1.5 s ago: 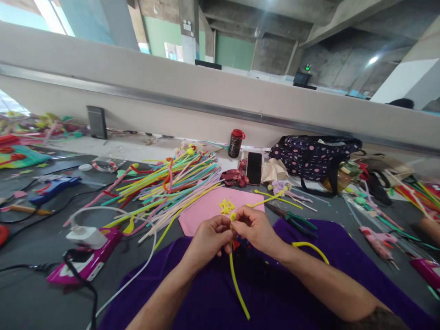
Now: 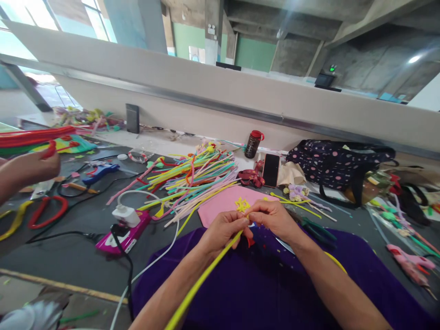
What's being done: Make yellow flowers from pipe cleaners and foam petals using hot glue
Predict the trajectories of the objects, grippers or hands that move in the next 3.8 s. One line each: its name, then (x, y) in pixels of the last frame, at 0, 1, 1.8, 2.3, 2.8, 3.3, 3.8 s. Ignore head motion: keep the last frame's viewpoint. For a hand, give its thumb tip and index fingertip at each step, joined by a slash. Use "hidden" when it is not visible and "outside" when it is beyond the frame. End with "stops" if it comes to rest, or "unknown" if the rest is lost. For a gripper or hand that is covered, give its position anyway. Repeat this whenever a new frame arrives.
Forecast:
yellow pipe cleaner with coiled tip: (214, 263) (224, 263) (215, 258) (210, 254) (210, 251) (213, 251) (214, 252)
left hand: (250, 219)/(250, 227) (248, 215)/(246, 221) (241, 208)/(239, 213) (231, 202)/(230, 206) (229, 202)/(230, 204) (232, 203)/(232, 206) (235, 204)/(234, 208)
right hand: (251, 215)/(245, 217) (249, 212)/(244, 215) (254, 203)/(246, 201) (257, 203)/(253, 205) (250, 202)/(248, 204) (256, 199)/(252, 199) (254, 202)/(250, 204)

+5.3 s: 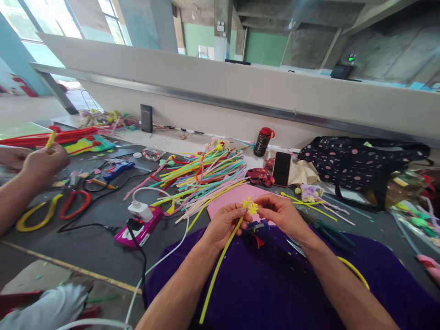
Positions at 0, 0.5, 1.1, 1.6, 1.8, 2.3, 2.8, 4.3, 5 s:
yellow pipe cleaner with coiled tip: (222, 258) (226, 261) (234, 257) (233, 257) (232, 257) (233, 259) (233, 261) (229, 254) (228, 258)
blue hot glue gun: (258, 231) (258, 231) (258, 231) (258, 231) (258, 231) (258, 231) (258, 231) (260, 229) (295, 213)
small yellow petal piece: (255, 207) (253, 210) (252, 209) (253, 210) (253, 209) (254, 210) (254, 217) hidden hidden
left hand: (248, 210)/(247, 212) (250, 211)/(251, 216) (251, 211)/(248, 216) (255, 215)/(250, 219) (255, 215)/(250, 218) (253, 215)/(250, 220) (256, 220)/(252, 223) (245, 209)/(241, 218) (249, 215)/(246, 220)
right hand: (259, 212)/(254, 206) (256, 213)/(255, 210) (257, 211)/(254, 207) (255, 214)/(256, 219) (257, 215)/(257, 220) (254, 214)/(256, 219) (257, 216)/(258, 224) (266, 243)/(272, 243) (296, 230)/(288, 218)

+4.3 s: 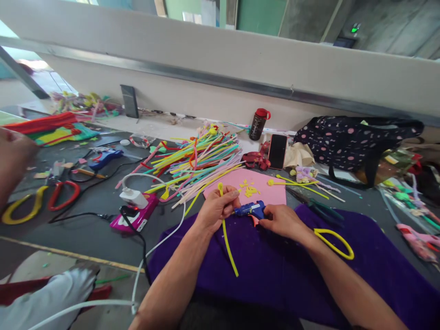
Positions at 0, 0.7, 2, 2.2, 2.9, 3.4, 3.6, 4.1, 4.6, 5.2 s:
yellow pipe cleaner with coiled tip: (225, 234) (224, 237) (223, 237) (223, 237) (223, 237) (223, 237) (223, 237) (223, 238) (223, 237) (215, 240)
blue hot glue gun: (255, 210) (289, 193) (278, 205) (278, 205) (276, 206) (275, 206) (275, 206) (273, 208) (286, 203) (257, 218)
small yellow petal piece: hidden hidden (244, 195) (244, 194) (243, 195) (243, 195) (243, 195) (242, 196) (244, 195) (228, 193)
left hand: (239, 191)/(236, 200) (244, 197)/(241, 202) (245, 199)/(242, 202) (245, 199)/(243, 202) (246, 199)/(244, 202) (247, 199)/(243, 203) (247, 200)/(243, 203) (247, 202)/(243, 205) (243, 198)/(240, 204) (226, 196)/(224, 201)
right hand: (261, 222)/(266, 222) (289, 208)/(281, 198) (275, 222)/(273, 228) (274, 223)/(271, 226) (273, 223)/(268, 219) (272, 223)/(267, 219) (272, 223)/(266, 217) (272, 225)/(266, 221) (283, 221)/(276, 213) (269, 230)/(264, 209)

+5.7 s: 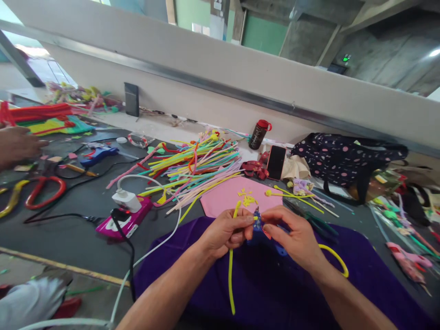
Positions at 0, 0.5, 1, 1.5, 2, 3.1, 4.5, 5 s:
yellow pipe cleaner with coiled tip: (231, 257) (230, 261) (227, 278) (230, 278) (229, 277) (222, 274) (235, 270) (238, 263)
small yellow petal piece: (256, 218) (261, 216) (258, 224) (260, 231) (260, 231) (256, 229) hidden hidden
left hand: (255, 218)/(251, 229) (254, 220)/(258, 231) (265, 249)/(273, 270) (267, 256)/(275, 277) (268, 255)/(274, 276) (255, 243)/(253, 259) (262, 228)/(262, 240) (255, 222)/(254, 228)
right hand: (267, 228)/(263, 222) (263, 216)/(264, 219) (263, 222)/(258, 223) (265, 232)/(260, 234) (265, 232)/(260, 236) (254, 242)/(250, 227) (264, 227)/(262, 226) (274, 205)/(267, 198)

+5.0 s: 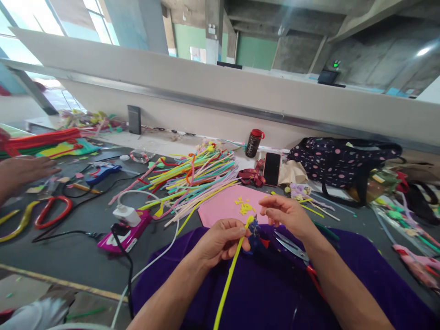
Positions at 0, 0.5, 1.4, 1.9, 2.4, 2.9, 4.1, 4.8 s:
yellow pipe cleaner with coiled tip: (231, 271) (237, 269) (235, 264) (238, 266) (250, 277) (240, 277) (228, 264) (229, 263)
blue hot glue gun: (256, 237) (256, 237) (296, 211) (289, 214) (281, 216) (274, 213) (296, 238) (292, 236)
left hand: (247, 229)/(247, 235) (246, 231)/(240, 231) (242, 221)/(239, 226) (244, 221)/(238, 223) (264, 239)/(257, 241) (260, 238)/(253, 239) (244, 223)/(241, 225) (245, 225)/(244, 225)
right hand: (264, 211)/(259, 205) (264, 214)/(258, 212) (303, 217)/(285, 216) (301, 215)/(278, 219) (282, 221)/(271, 218) (276, 233)/(268, 222) (292, 262)/(279, 257) (286, 259)/(279, 260)

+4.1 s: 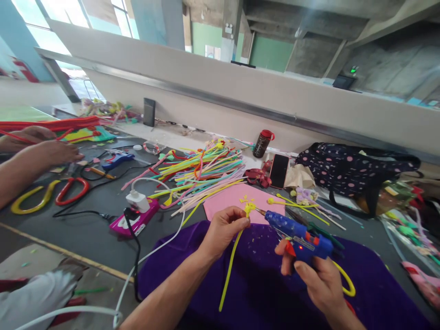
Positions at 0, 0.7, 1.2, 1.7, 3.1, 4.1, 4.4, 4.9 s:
yellow pipe cleaner with coiled tip: (232, 258) (232, 256) (231, 257) (233, 257) (233, 260) (228, 246) stops
blue hot glue gun: (302, 239) (298, 237) (296, 239) (298, 238) (300, 239) (264, 234) stops
left hand: (250, 220)/(246, 221) (251, 221)/(250, 222) (251, 220)/(249, 223) (253, 222)/(250, 224) (251, 222)/(248, 224) (238, 207)/(236, 212) (242, 209)/(240, 214) (241, 209)/(239, 215)
right hand: (296, 263)/(283, 256) (290, 259)/(281, 260) (288, 263)/(282, 266) (288, 262)/(281, 262) (287, 261)/(281, 262) (274, 254)/(274, 231) (259, 199)/(255, 198) (255, 194)/(254, 197)

